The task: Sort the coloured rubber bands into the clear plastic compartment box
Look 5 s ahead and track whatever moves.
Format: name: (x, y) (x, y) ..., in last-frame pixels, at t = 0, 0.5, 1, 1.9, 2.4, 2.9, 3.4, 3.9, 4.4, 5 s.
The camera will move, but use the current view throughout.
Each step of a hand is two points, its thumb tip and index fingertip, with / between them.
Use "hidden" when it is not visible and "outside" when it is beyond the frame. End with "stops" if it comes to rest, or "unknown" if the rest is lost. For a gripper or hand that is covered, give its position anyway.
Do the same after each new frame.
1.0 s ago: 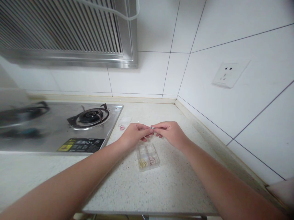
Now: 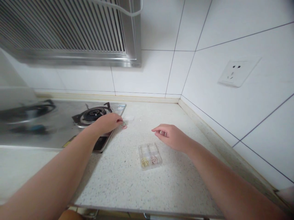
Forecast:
clear plastic compartment box: (150, 156) (150, 156) (150, 155) (156, 121) (148, 130) (153, 121) (163, 115) (166, 117) stops
bunch of yellow rubber bands: (146, 163) (146, 163) (146, 163) (153, 124) (150, 129) (147, 134) (142, 130) (132, 127) (123, 125) (123, 125)
bunch of pink rubber bands: (155, 160) (155, 160) (155, 160) (158, 126) (154, 131) (150, 135) (143, 132) hidden hidden hidden
left hand: (122, 122)/(121, 123) (125, 126)/(125, 125) (131, 126)/(133, 123) (143, 117)/(153, 123) (141, 118)/(154, 126) (144, 119)/(160, 129) (143, 117)/(150, 125) (128, 115)/(129, 122) (126, 112)/(127, 117) (151, 137)/(152, 140)
right hand: (157, 134)/(152, 132) (156, 137)/(151, 135) (153, 152)/(148, 140) (155, 130)/(159, 112) (145, 140)/(143, 120) (153, 129)/(148, 113) (161, 120)/(161, 106) (163, 122)/(163, 109) stops

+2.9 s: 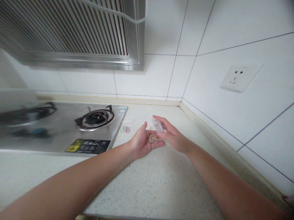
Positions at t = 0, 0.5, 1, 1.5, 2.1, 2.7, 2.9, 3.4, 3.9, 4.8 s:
clear plastic compartment box: (158, 126) (168, 119) (170, 121) (170, 122) (170, 121) (170, 122) (169, 123) (169, 123) stops
bunch of yellow rubber bands: (152, 139) (147, 134) (137, 133) (126, 131) stops
bunch of pink rubber bands: (154, 140) (147, 136) hidden hidden hidden hidden hidden hidden hidden hidden
single dark rubber band: hidden hidden (155, 141) (155, 141) (156, 140) (148, 134) (139, 128) hidden hidden hidden
left hand: (149, 123)/(164, 133) (148, 121)/(154, 130) (132, 119)/(132, 126) (130, 116)/(131, 121) (155, 142)/(156, 144) (145, 135)/(147, 135) (137, 128)/(139, 129) (134, 135)/(134, 135) (134, 137)/(134, 137) (127, 131)/(130, 130)
right hand: (158, 133)/(154, 118) (166, 125)/(166, 111) (168, 126)/(167, 113) (168, 128)/(167, 115) (167, 127)/(166, 114) (167, 128)/(166, 115) (167, 128)/(165, 115) (167, 129)/(165, 116) stops

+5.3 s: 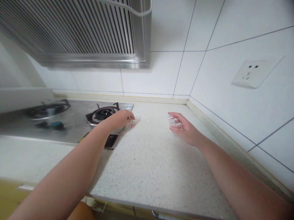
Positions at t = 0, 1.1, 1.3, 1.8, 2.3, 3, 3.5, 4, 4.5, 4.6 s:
left hand: (129, 119)/(134, 120) (130, 121)/(133, 121) (134, 124)/(136, 122) (133, 131)/(138, 128) (132, 124)/(135, 125) (133, 119)/(136, 119) unknown
right hand: (171, 127)/(169, 115) (170, 128)/(168, 115) (170, 128)/(168, 115) (170, 129)/(167, 116) (169, 129)/(167, 116) (169, 129)/(166, 117) (167, 131)/(164, 118) stops

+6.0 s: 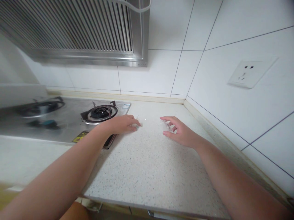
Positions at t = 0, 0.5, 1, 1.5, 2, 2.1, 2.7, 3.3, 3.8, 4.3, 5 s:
left hand: (136, 129)/(140, 126) (130, 125)/(132, 126) (127, 124)/(129, 125) (124, 132)/(132, 128) (126, 124)/(129, 125) (127, 123)/(130, 123) (133, 134)/(137, 130) (128, 128)/(130, 128) (128, 123)/(132, 123) (126, 122)/(128, 122) (130, 128)/(132, 125)
right hand: (165, 132)/(161, 119) (164, 133)/(161, 120) (165, 132)/(161, 119) (165, 132)/(161, 119) (165, 132)/(161, 119) (165, 132)/(162, 119) (165, 132)/(161, 120) (165, 131)/(162, 118) (166, 127)/(165, 115) (170, 121)/(167, 114) (168, 122)/(166, 114)

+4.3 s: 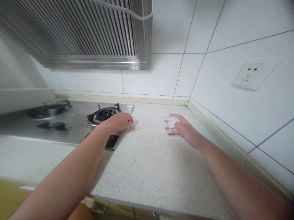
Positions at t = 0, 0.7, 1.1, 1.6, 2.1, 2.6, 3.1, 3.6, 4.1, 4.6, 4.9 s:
clear plastic compartment box: (172, 125) (172, 126) (172, 126) (163, 130) (138, 117) (134, 116) (135, 116) stops
left hand: (130, 124)/(132, 124) (134, 130)/(135, 127) (134, 124)/(136, 123) (162, 145)/(160, 120) (139, 120)/(132, 110) (138, 120)/(130, 114) (148, 128)/(149, 119) (153, 136)/(155, 134) (157, 141)/(159, 138) (163, 154)/(169, 147) (162, 155)/(169, 147)
right hand: (174, 123)/(170, 116) (172, 124)/(169, 116) (173, 124)/(169, 116) (168, 125)/(163, 121) (169, 123)/(165, 119) (169, 124)/(165, 121) (171, 129)/(169, 129) (172, 131)/(170, 132) (173, 131)/(171, 132) (175, 132)/(175, 136) (175, 132)/(175, 135)

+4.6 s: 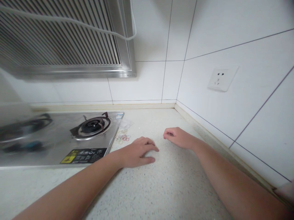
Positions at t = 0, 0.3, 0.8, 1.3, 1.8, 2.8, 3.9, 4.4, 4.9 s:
clear plastic compartment box: (124, 125) (124, 125) (124, 125) (124, 125) (124, 125) (124, 125) (125, 125) (126, 126) (142, 134)
left hand: (154, 162)/(160, 152) (154, 162)/(160, 153) (154, 162)/(160, 152) (154, 162)/(160, 152) (153, 162)/(160, 153) (154, 162)/(161, 153) (125, 124)/(118, 117) (127, 126)/(121, 119) (140, 141)/(140, 125)

